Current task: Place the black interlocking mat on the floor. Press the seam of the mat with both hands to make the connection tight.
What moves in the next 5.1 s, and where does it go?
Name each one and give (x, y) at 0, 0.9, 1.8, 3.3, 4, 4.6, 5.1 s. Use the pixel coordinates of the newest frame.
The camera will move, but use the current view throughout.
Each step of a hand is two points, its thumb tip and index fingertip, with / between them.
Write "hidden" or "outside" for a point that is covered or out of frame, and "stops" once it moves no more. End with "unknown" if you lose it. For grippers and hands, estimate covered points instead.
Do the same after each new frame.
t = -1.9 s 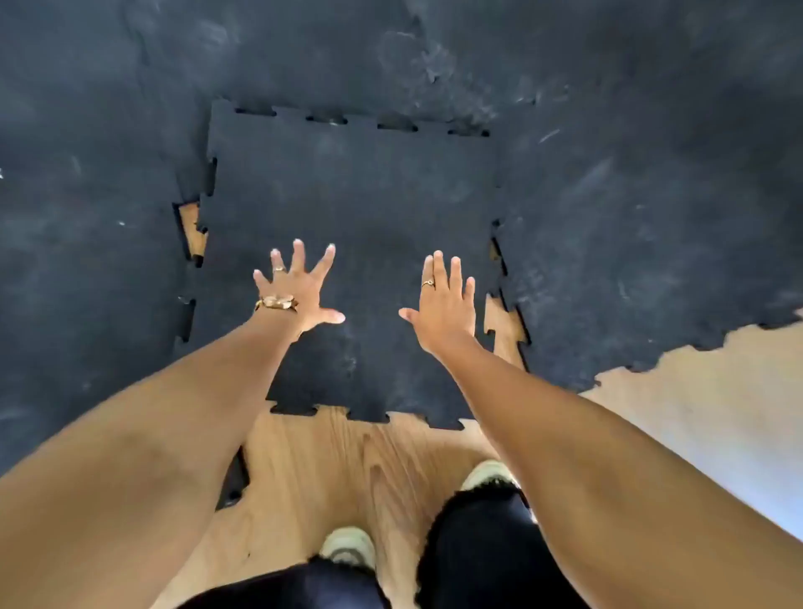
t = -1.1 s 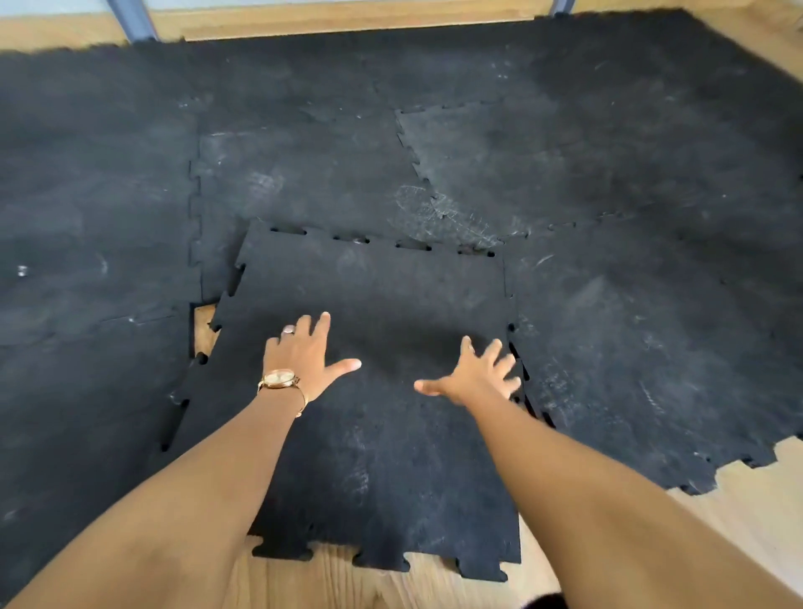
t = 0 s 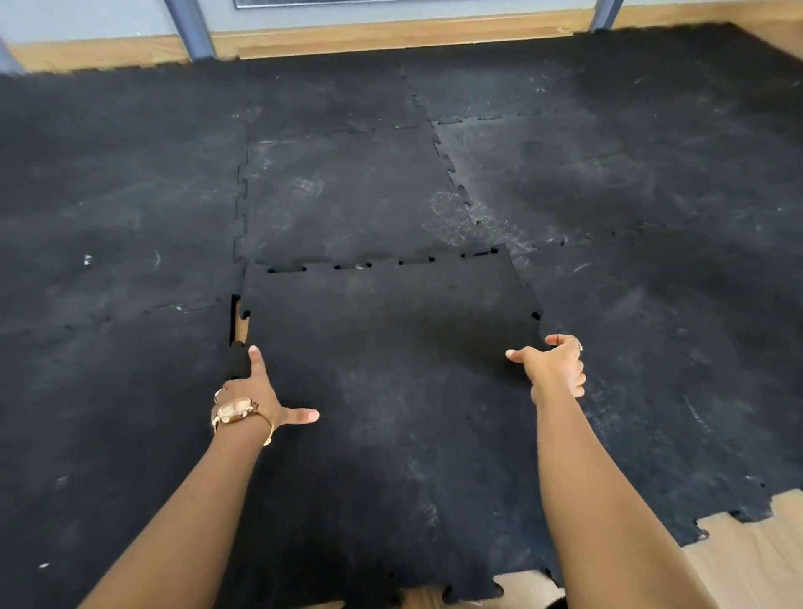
left hand: (317, 416)/(247, 346) (413, 318)/(376, 289) (445, 337)/(441, 249) (458, 417)/(485, 316) (458, 418)/(487, 316) (490, 404)/(483, 321) (468, 321)/(437, 283)
right hand: (509, 354)/(546, 345) (460, 368)/(538, 332) (463, 379)/(528, 323) (474, 404)/(564, 364) (503, 429)/(534, 368) (510, 430)/(524, 366) (519, 404)/(543, 352)

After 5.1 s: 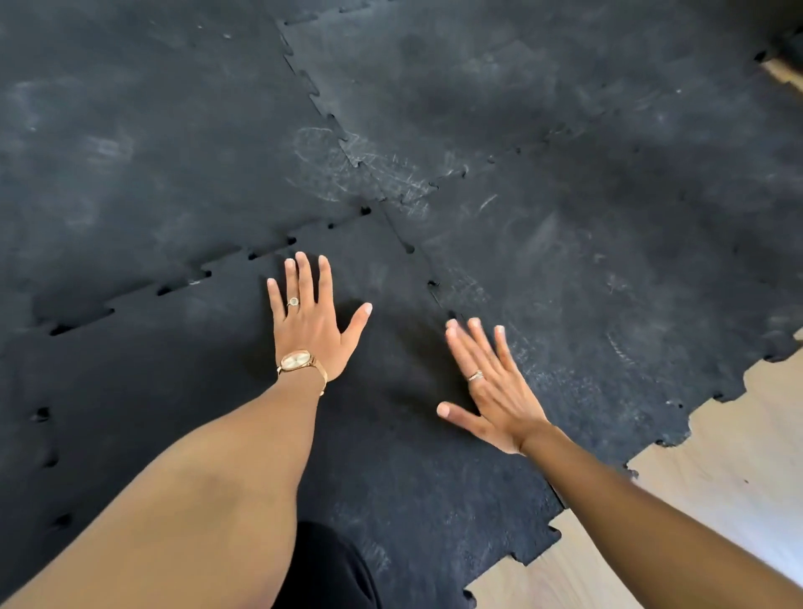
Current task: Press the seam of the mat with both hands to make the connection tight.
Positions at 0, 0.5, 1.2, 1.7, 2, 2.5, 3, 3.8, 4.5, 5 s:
left hand: (364, 304)/(317, 262) (353, 288)/(318, 262) (356, 287)/(315, 243) (357, 288)/(316, 243) (355, 286)/(315, 244) (355, 286)/(315, 244) (354, 287)/(314, 243) (176, 282)/(106, 300) (178, 283)/(107, 300) (180, 281)/(126, 287)
right hand: (438, 395)/(455, 326) (478, 339)/(511, 306) (485, 256)/(506, 270) (433, 255)/(471, 227) (369, 183)/(397, 143) (372, 159)/(391, 133) (308, 168)/(317, 136) (224, 162)/(240, 117) (244, 147)/(268, 115) (251, 208)/(273, 180)

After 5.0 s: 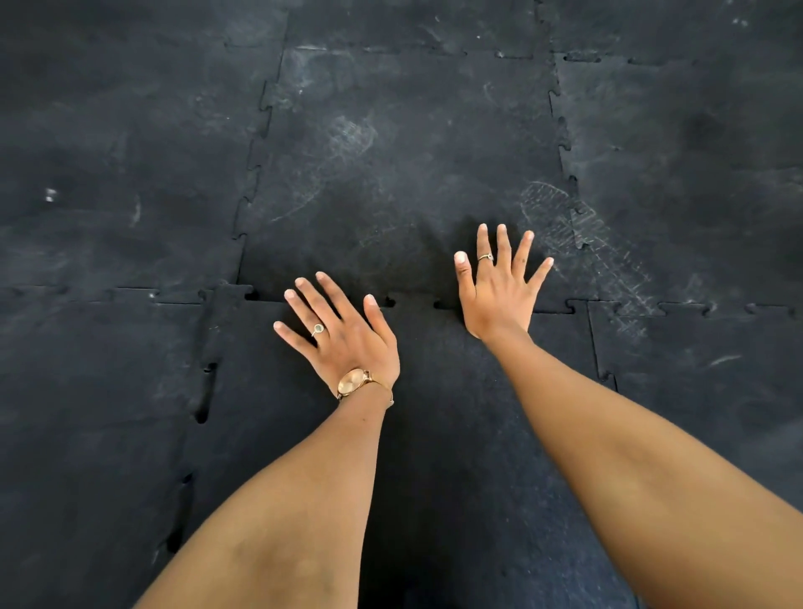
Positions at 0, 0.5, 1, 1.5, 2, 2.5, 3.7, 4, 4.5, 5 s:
left hand: (366, 301)/(318, 282) (366, 324)/(322, 287) (367, 324)/(323, 285) (323, 338)/(271, 307) (325, 337)/(273, 304) (322, 337)/(272, 304) (245, 340)/(197, 314) (219, 349)/(172, 332) (203, 348)/(173, 331) (180, 351)/(148, 328)
right hand: (462, 257)/(489, 230) (463, 261)/(485, 235) (457, 258)/(488, 222) (452, 262)/(483, 231) (445, 244)/(475, 212) (346, 249)/(372, 210) (265, 261)/(289, 222) (254, 241)/(290, 220) (168, 251)/(199, 207) (225, 289)/(261, 254)

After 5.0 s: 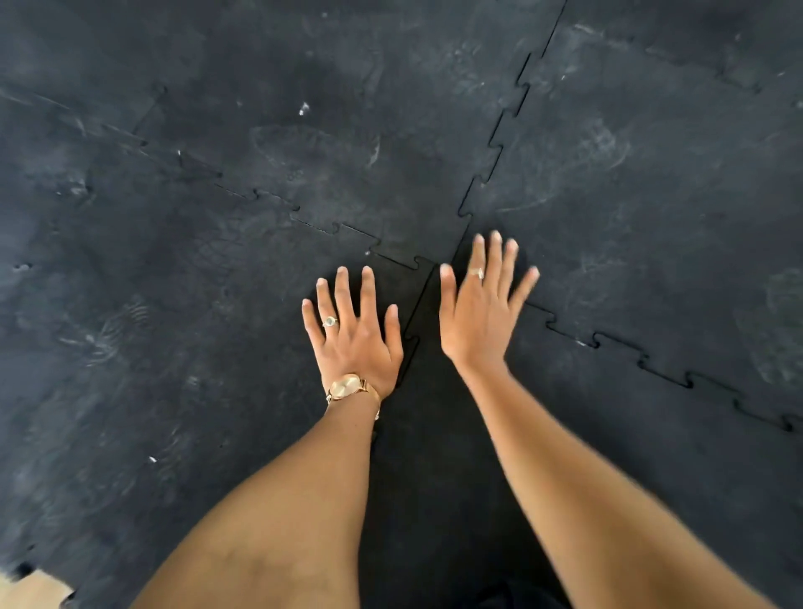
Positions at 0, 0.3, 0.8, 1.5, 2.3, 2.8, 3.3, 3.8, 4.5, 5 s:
left hand: (387, 309)/(362, 274) (388, 309)/(360, 274) (407, 329)/(374, 285) (360, 410)/(325, 356) (380, 467)/(344, 402) (390, 457)/(366, 395) (354, 529)/(308, 467) (372, 541)/(335, 443) (477, 384)/(465, 315) (485, 310)/(465, 255)
right hand: (451, 268)/(487, 242) (455, 343)/(511, 320) (461, 344)/(513, 320) (439, 431)/(468, 397) (426, 505)/(480, 452) (436, 501)/(478, 448) (438, 495)/(482, 443) (439, 510)/(485, 461) (444, 508)/(487, 458) (445, 507)/(489, 460)

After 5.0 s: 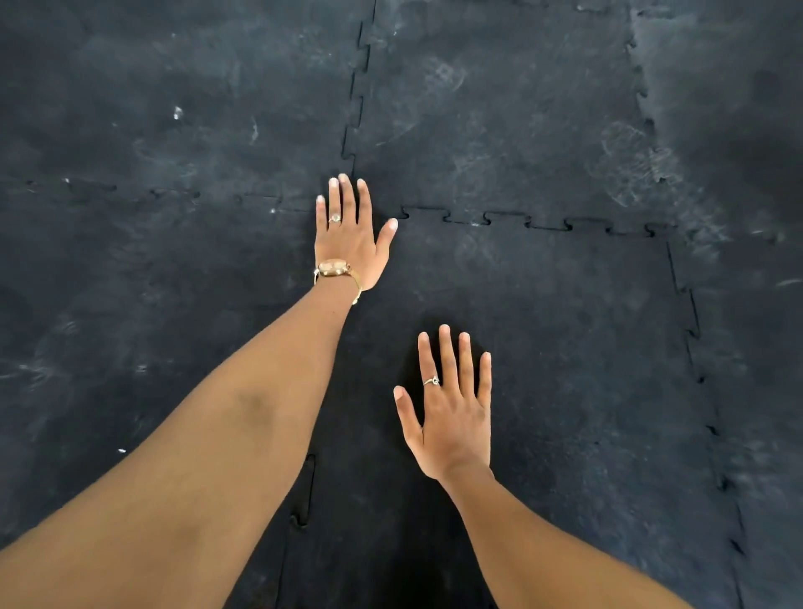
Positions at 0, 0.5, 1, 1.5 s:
left hand: (387, 223)/(356, 186) (351, 429)/(323, 387) (354, 432)/(326, 383) (369, 440)/(322, 389)
right hand: (403, 386)/(429, 338) (418, 379)/(428, 339) (416, 381)/(429, 340) (413, 426)/(441, 371)

